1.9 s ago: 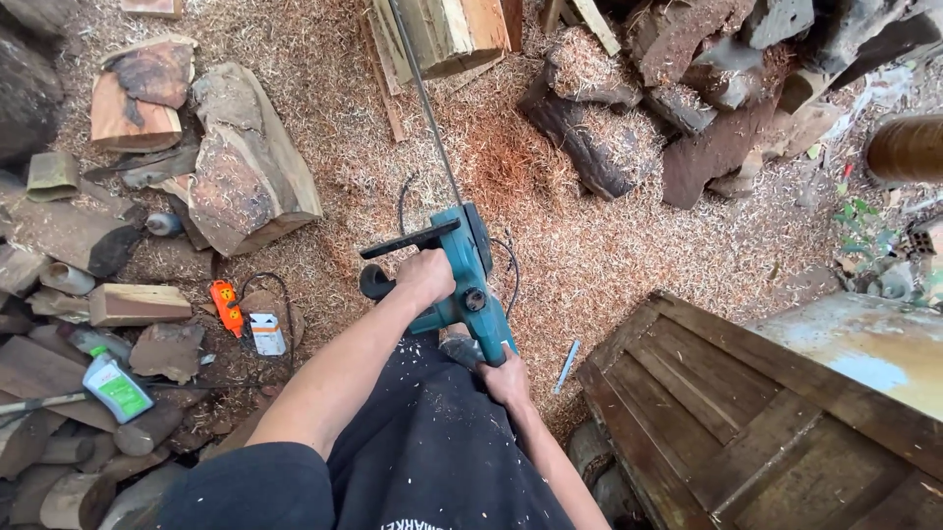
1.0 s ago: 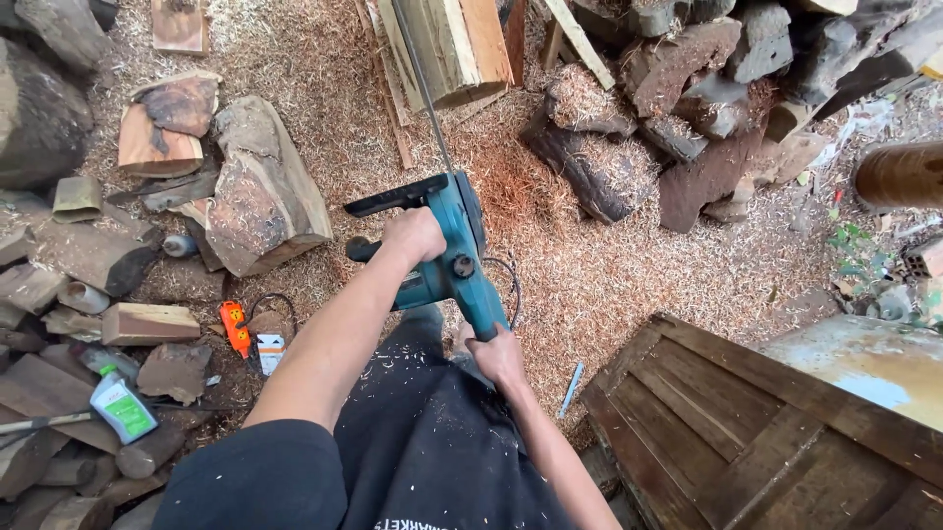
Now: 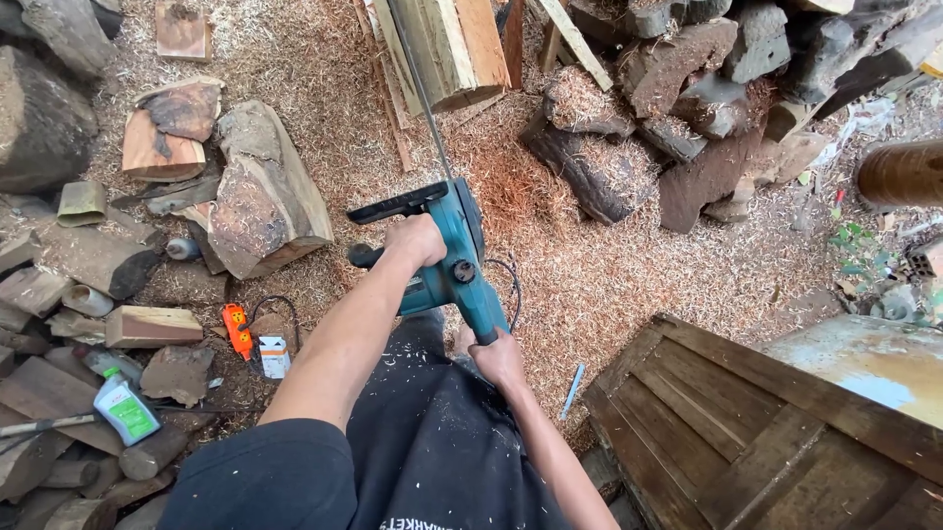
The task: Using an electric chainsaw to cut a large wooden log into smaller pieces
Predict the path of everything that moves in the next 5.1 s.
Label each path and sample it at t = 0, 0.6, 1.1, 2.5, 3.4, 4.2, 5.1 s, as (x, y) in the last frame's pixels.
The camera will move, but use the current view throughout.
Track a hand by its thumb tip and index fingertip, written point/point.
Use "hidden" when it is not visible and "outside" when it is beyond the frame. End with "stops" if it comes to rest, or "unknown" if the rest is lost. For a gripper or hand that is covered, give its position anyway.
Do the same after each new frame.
teal electric chainsaw: (449, 241) (440, 218) (438, 214) (429, 176) (429, 174) (428, 181) (431, 186)
left hand: (432, 247)/(427, 243) (426, 226)/(416, 220) (422, 219)/(413, 215) (411, 176)/(404, 171) (411, 172)/(403, 170) (406, 182)/(405, 187) (437, 171)/(409, 185)
right hand: (468, 354)/(476, 344) (459, 334)/(468, 322) (462, 332)/(467, 320) (446, 300)/(454, 288) (443, 293)/(453, 285) (439, 281)/(457, 269) (444, 281)/(460, 276)

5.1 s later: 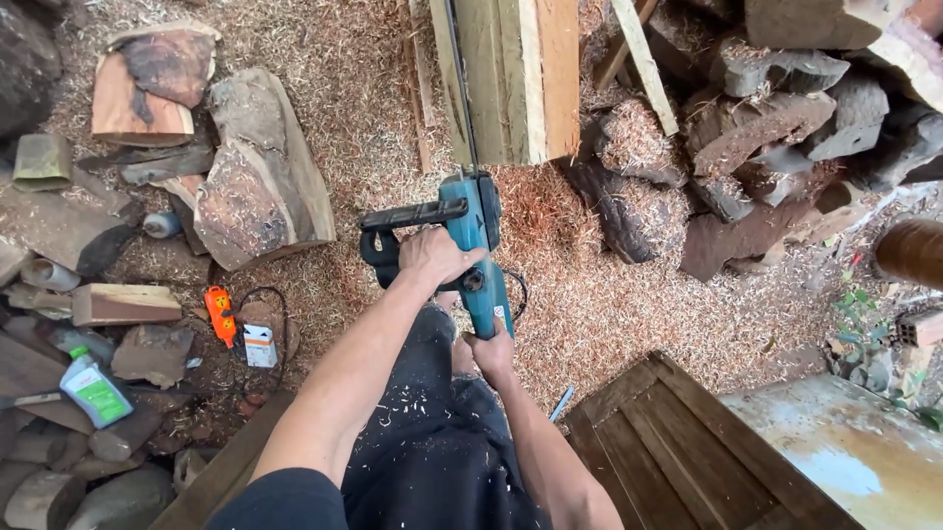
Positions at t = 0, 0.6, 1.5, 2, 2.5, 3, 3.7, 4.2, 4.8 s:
left hand: (485, 250)/(445, 246) (485, 250)/(449, 242) (488, 237)/(452, 225) (484, 238)/(451, 226) (482, 253)/(451, 239) (487, 254)/(453, 247) (489, 252)/(454, 241) stops
right hand: (461, 333)/(478, 326) (458, 333)/(478, 321) (465, 341)/(486, 333) (463, 346)/(484, 339) (463, 339)/(481, 329) (458, 327)/(479, 312) (460, 326)/(485, 310) (464, 333)/(492, 321) (467, 330)/(495, 312)

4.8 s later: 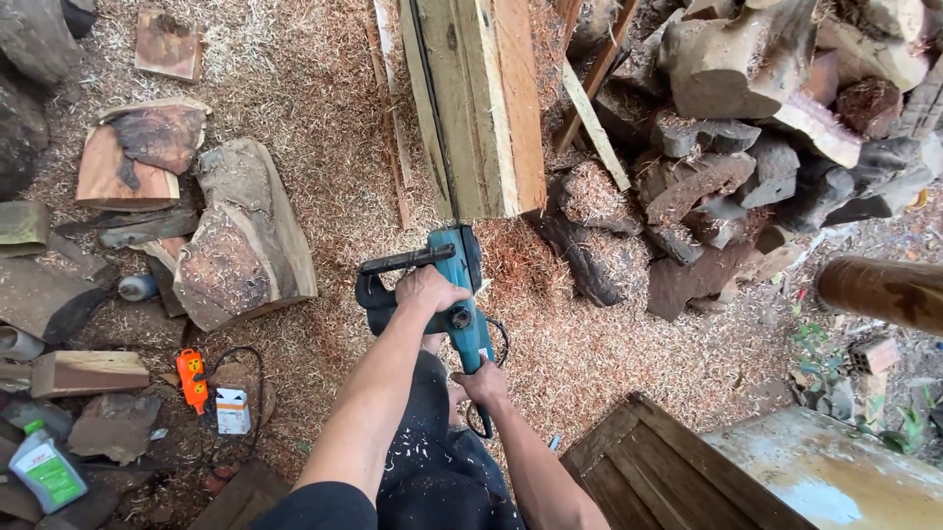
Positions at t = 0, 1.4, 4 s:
teal electric chainsaw: (451, 280) (444, 325) (230, 266)
left hand: (469, 294)/(435, 282) (461, 337)/(428, 344) (236, 285)/(213, 285)
right hand: (450, 377)/(477, 357) (464, 431)/(483, 415) (469, 467)/(482, 459)

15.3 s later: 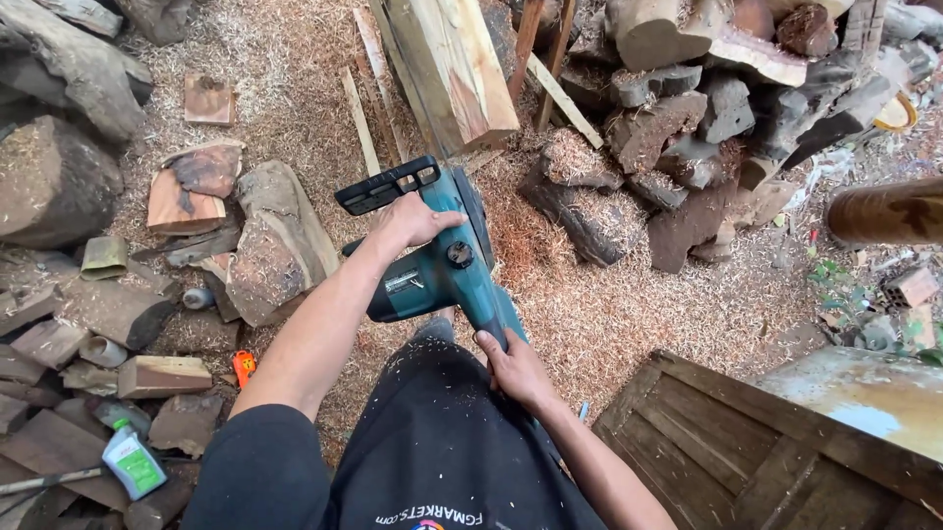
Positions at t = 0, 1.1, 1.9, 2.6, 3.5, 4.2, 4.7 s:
teal electric chainsaw: (445, 236) (464, 289) (476, 321) (487, 356) (489, 371) (474, 313) (455, 252)
left hand: (465, 223)/(423, 216) (487, 280)/(445, 266) (495, 313)/(452, 303) (511, 344)/(466, 347) (512, 362)/(470, 375) (491, 317)/(456, 314) (472, 249)/(437, 252)
right hand: (478, 331)/(487, 364) (494, 384)/(501, 411) (513, 421)/(522, 436) (521, 458)/(532, 470) (525, 471)/(535, 475) (497, 404)/(514, 405) (467, 333)/(491, 335)

